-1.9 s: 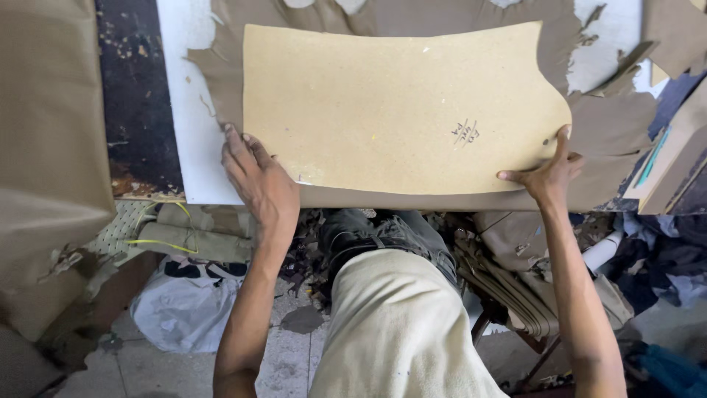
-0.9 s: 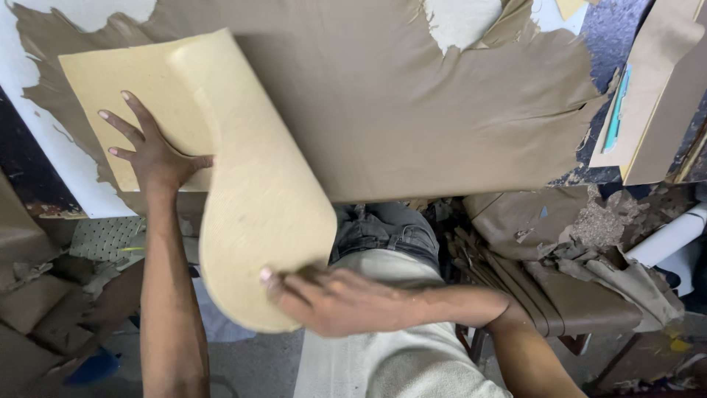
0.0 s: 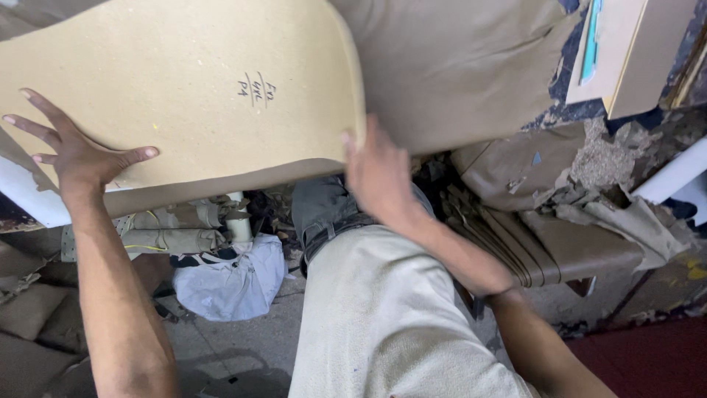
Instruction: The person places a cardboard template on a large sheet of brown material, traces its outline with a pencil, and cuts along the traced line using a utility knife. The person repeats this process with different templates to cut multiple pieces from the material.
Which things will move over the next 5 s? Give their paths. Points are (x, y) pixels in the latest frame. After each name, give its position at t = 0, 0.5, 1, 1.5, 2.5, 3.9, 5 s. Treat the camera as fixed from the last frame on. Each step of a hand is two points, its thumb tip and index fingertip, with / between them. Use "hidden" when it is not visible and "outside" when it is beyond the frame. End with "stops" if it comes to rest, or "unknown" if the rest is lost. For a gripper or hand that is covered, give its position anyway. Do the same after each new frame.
large tan cardboard sleeve template: (182, 99) (189, 81) (198, 95) stops
teal utility knife: (591, 42) (591, 42) (591, 42) outside (107, 149) hidden (120, 5)
left hand: (158, 147)/(4, 81) (152, 140)/(12, 81) (161, 130)/(59, 84) (128, 113)/(58, 108) (161, 130)/(126, 121) (160, 155)/(134, 142) (219, 142)/(154, 104)
right hand: (349, 136)/(357, 130) (387, 98)/(423, 56) (563, 53)/(591, 19) outside (111, 129)/(89, 147) outside (155, 21)/outside

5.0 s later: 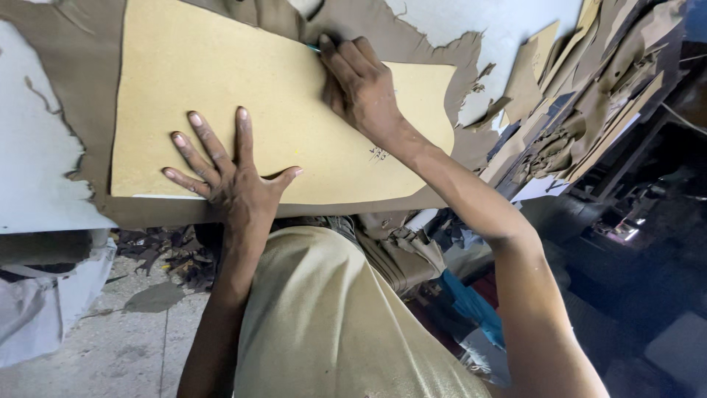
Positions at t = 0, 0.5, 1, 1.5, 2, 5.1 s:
teal utility knife: (316, 49) (455, 66) (444, 78) (433, 90) (422, 109) (215, 214)
left hand: (301, 174)/(240, 112) (285, 178)/(187, 117) (311, 158)/(285, 108) (386, 128)/(418, 79) (391, 135)/(417, 78) unknown
right hand: (335, 77)/(324, 35) (462, 80)/(457, 63) (483, 79)/(484, 80) (430, 88)/(436, 71) (418, 131)/(426, 108) (235, 214)/(220, 210)

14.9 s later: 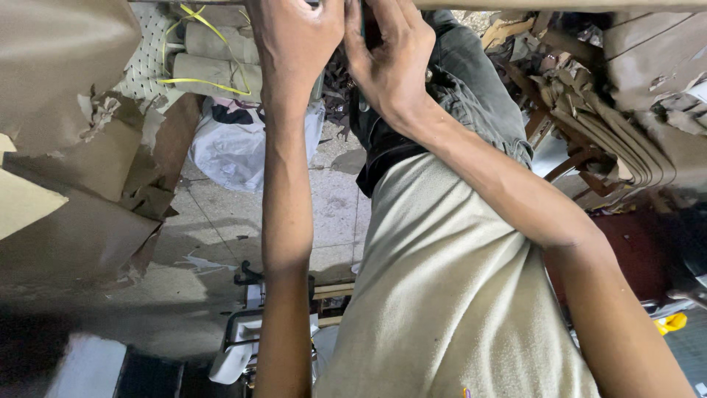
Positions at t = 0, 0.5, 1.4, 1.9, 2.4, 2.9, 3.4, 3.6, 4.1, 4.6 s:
teal utility knife: hidden hidden (431, 9) (426, 9) (415, 21) outside outside outside outside outside
right hand: (354, 3)/outside (355, 9)/(359, 2) (426, 11)/outside (420, 14)/outside (409, 33)/(413, 23) outside outside outside outside outside

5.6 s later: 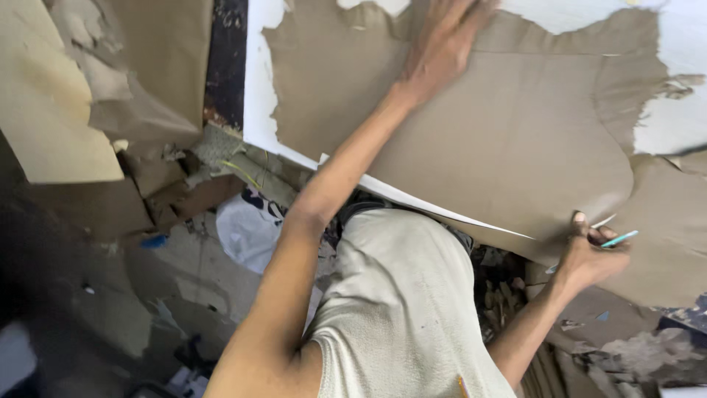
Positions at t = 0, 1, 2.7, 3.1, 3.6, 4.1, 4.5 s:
teal utility knife: (616, 240) (700, 252) outside (637, 221) outside (585, 94) (508, 212)
ragged brown leather hide: (663, 221) (424, 194) (515, 53) (508, 51) (600, 104) (655, 197) (658, 238)
sleeve-shaped brown leather piece: (486, 138) (507, 121) outside outside stops
left hand: (472, 23)/outside (319, 148)/(307, 154) unknown
right hand: (578, 218)/(600, 231) (657, 231)/(672, 223) outside (629, 215)/(643, 202) (692, 162)/(687, 136) (569, 117)/(581, 110) (493, 203)/(538, 181)

